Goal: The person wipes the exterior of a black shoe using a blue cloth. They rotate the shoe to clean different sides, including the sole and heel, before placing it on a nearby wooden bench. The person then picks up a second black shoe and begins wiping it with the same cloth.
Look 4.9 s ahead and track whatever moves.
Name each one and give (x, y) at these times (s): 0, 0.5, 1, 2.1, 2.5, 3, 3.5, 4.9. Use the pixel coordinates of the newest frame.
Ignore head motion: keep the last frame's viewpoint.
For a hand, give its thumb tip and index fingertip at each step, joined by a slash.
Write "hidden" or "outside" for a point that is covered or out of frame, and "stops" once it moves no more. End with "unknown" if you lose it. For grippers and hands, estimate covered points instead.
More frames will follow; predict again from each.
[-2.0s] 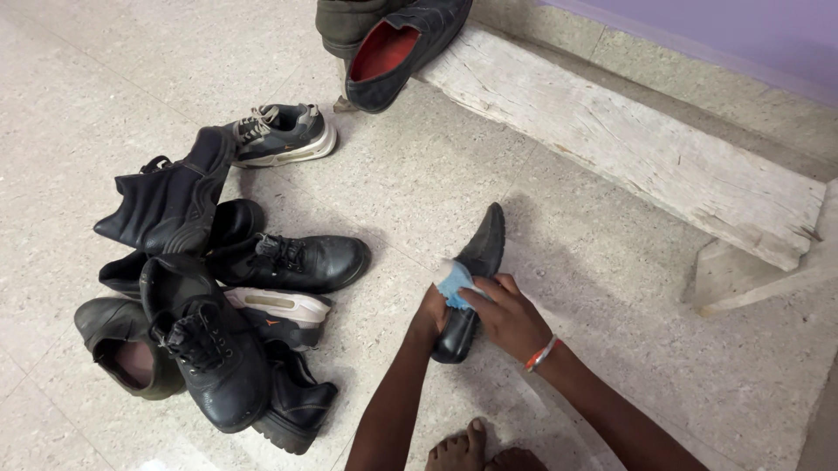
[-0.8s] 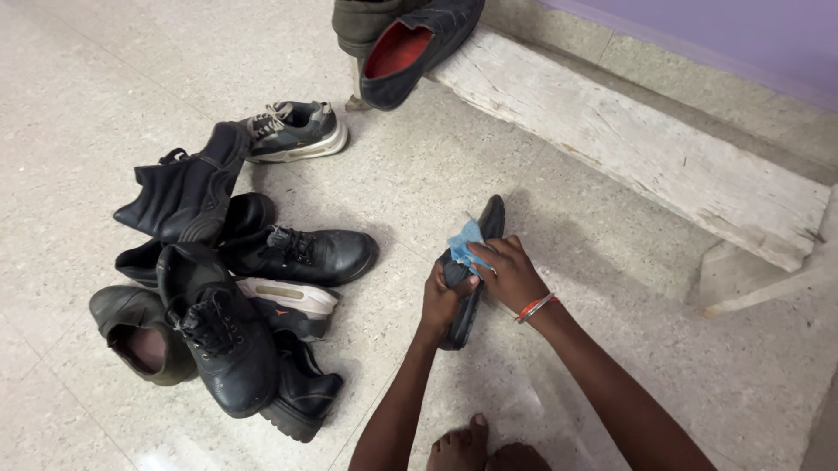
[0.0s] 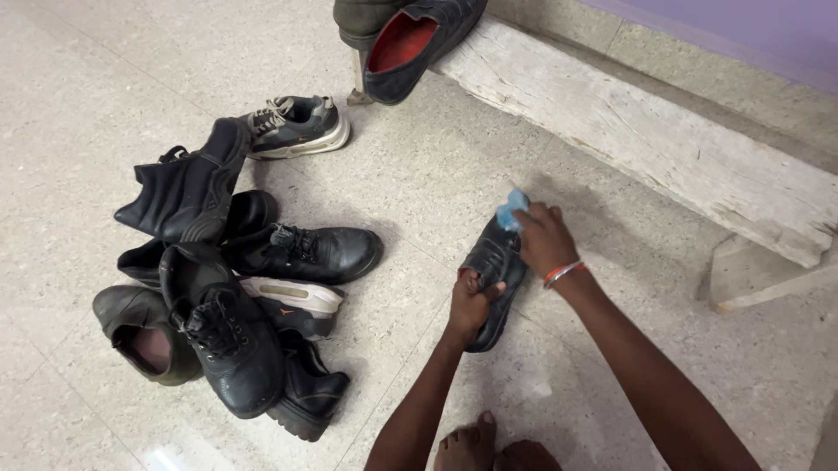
black leather slip-on shoe with red lining: (495, 268) (491, 266) (477, 258) (475, 249) (475, 251) (476, 251) (478, 253) (492, 273)
blue and white cloth: (512, 212) (505, 221) (484, 231) (484, 271) (482, 293) (485, 297) (554, 239) (493, 268)
left hand: (504, 284)/(499, 267) (501, 284)/(497, 272) (480, 265)/(479, 261) (464, 261)/(481, 263) (460, 252)/(486, 263) (457, 250)/(486, 251) (506, 257)/(495, 270) (497, 281)/(495, 267)
right hand: (525, 241)/(511, 218) (526, 248)/(511, 222) (502, 258)/(485, 236) (501, 289)/(487, 269) (505, 312)/(486, 295) (510, 317)/(485, 308) (550, 264)/(555, 236) (518, 283)/(501, 256)

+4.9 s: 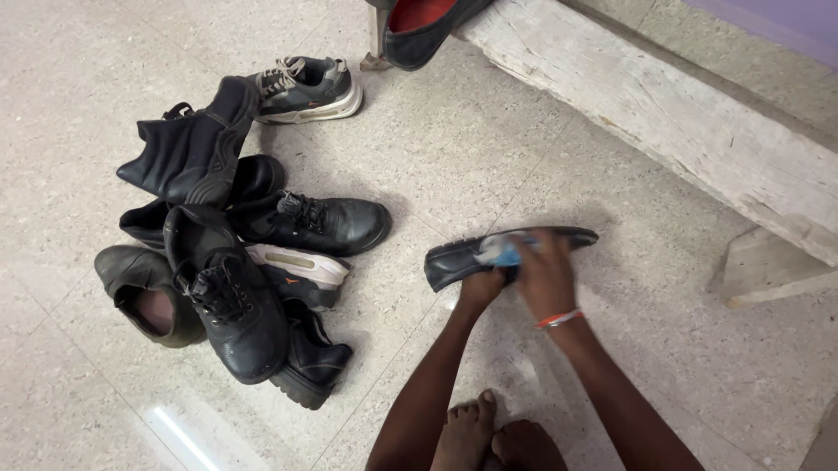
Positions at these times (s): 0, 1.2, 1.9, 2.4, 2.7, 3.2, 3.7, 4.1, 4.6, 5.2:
black leather slip-on shoe with red lining: (498, 256) (492, 248) (483, 237) (508, 208) (540, 197) (562, 187) (568, 192) (565, 210) (538, 222) (523, 221)
blue and white cloth: (503, 250) (491, 261) (526, 240) (562, 226) (581, 225) (594, 229) (595, 233) (597, 236) (581, 235) (585, 244)
left hand: (502, 264)/(501, 250) (495, 263)/(491, 250) (513, 248)/(525, 229) (531, 237)/(539, 224) (569, 231)/(564, 221) (468, 196)/(562, 192) (476, 202)/(572, 195) (535, 196)/(571, 208) (544, 221)/(562, 221) (534, 232)/(546, 227)
right hand: (527, 266)/(511, 238) (519, 267)/(500, 248) (536, 253)/(525, 223) (564, 237)/(566, 215) (577, 242)/(582, 227) (588, 241)/(591, 231) (591, 246)/(598, 238) (594, 242)/(593, 217) (563, 245)/(569, 211) (572, 249)/(577, 219)

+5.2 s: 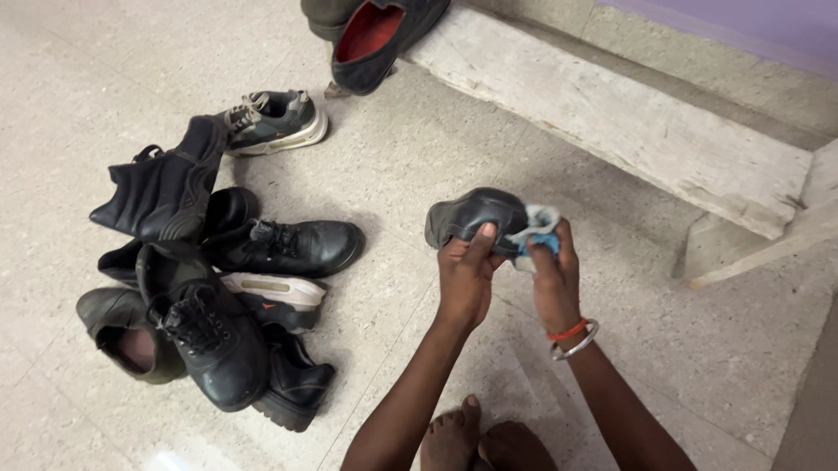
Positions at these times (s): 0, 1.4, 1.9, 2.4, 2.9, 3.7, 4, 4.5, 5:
black leather slip-on shoe with red lining: (478, 220) (427, 254) (444, 247) (476, 277) (483, 275) (469, 268) stops
blue and white cloth: (537, 237) (476, 269) (522, 263) (512, 237) (523, 230) (470, 272) (488, 253) (485, 242) (471, 257)
left hand: (488, 230)/(500, 224) (452, 257)/(478, 257) (466, 270)/(462, 287) (475, 290)/(474, 290) (445, 255)/(478, 261) (483, 276)/(486, 269) (489, 273)/(488, 273) (495, 278)/(491, 264) (493, 282)/(494, 264)
right hand: (526, 243)/(527, 215) (494, 288)/(478, 259) (518, 265)/(516, 254) (511, 253)/(504, 229) (524, 258)/(508, 231) (493, 275)/(469, 257) (499, 271)/(481, 243) (496, 264)/(479, 237) (480, 275)/(463, 250)

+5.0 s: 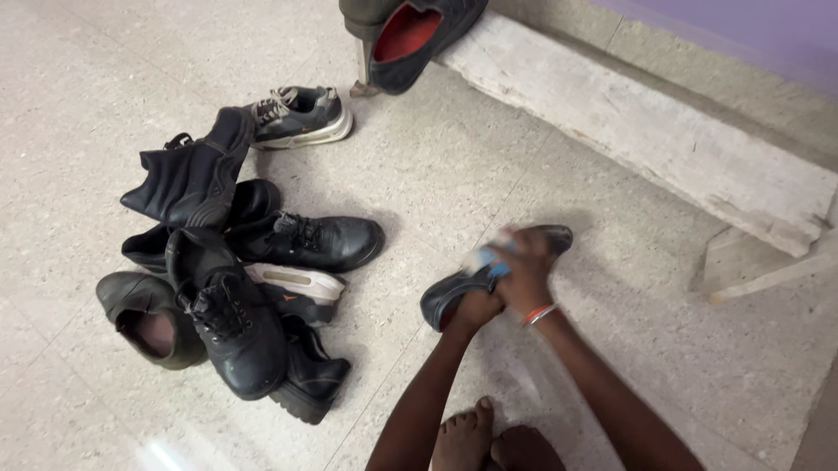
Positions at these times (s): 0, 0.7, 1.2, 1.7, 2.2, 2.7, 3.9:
black leather slip-on shoe with red lining: (487, 276) (500, 272) (486, 274) (490, 267) stops
blue and white cloth: (491, 259) (431, 319) (527, 239) (529, 241) (530, 247) (577, 259) (554, 235)
left hand: (507, 286)/(509, 268) (514, 284)/(480, 280) (510, 276)/(504, 268) (507, 269)/(504, 259) (509, 266)/(507, 259) (509, 264)/(503, 261) (504, 263)/(501, 254)
right hand: (499, 278)/(484, 252) (446, 315)/(428, 306) (535, 264)/(523, 233) (542, 261)/(533, 229) (551, 269)/(542, 230) (577, 271)/(569, 240) (563, 257)/(559, 223)

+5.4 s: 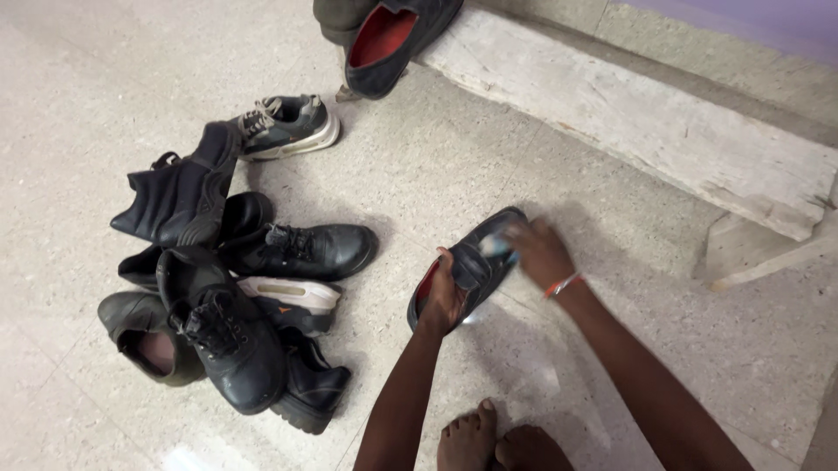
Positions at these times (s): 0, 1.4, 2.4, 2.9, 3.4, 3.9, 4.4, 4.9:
black leather slip-on shoe with red lining: (471, 268) (469, 273) (486, 280) (487, 275) (483, 278) stops
blue and white cloth: (498, 245) (466, 268) (478, 287) (478, 279) (475, 297) (499, 279) (487, 277) (487, 267)
left hand: (440, 247)/(475, 250) (432, 252)/(474, 254) (433, 262)/(471, 263) (427, 261)/(474, 274) (428, 256)/(478, 268) (436, 252)/(483, 264) (450, 255)/(487, 267) (468, 269)/(486, 273)
right hand: (523, 256)/(497, 239) (497, 283)/(468, 259) (500, 292)/(485, 282) (484, 294)/(490, 289) (495, 300)/(482, 279) (493, 295)/(497, 259) (489, 296)/(484, 261) (484, 285)/(479, 255)

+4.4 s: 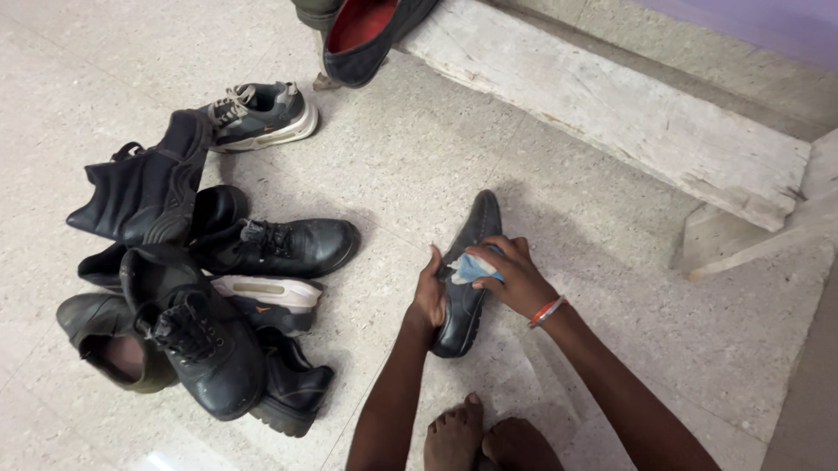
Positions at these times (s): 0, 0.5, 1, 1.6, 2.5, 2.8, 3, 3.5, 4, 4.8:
black leather slip-on shoe with red lining: (467, 275) (465, 275) (454, 268) (462, 267) (472, 253) (473, 259) (472, 260) (476, 262) (474, 259) (463, 266)
blue and white cloth: (473, 268) (473, 259) (443, 249) (468, 253) (502, 221) (455, 227) (456, 246) (466, 243) (472, 229) (463, 241)
left hand: (434, 247)/(471, 258) (452, 260)/(470, 264) (421, 251)/(449, 252) (460, 262)/(465, 253) (478, 245)/(483, 263) (445, 241)/(471, 229) (439, 242)/(469, 234) (440, 241)/(472, 234) (441, 238)/(472, 238) (430, 240)/(467, 239)
right hand: (475, 287)/(469, 252) (470, 277)/(464, 247) (447, 261)/(439, 238) (479, 254)/(467, 234) (507, 225)/(498, 203) (471, 240)/(461, 210) (482, 264)/(460, 244) (497, 253)/(474, 237) (478, 259)/(473, 242) (483, 250)/(460, 227)

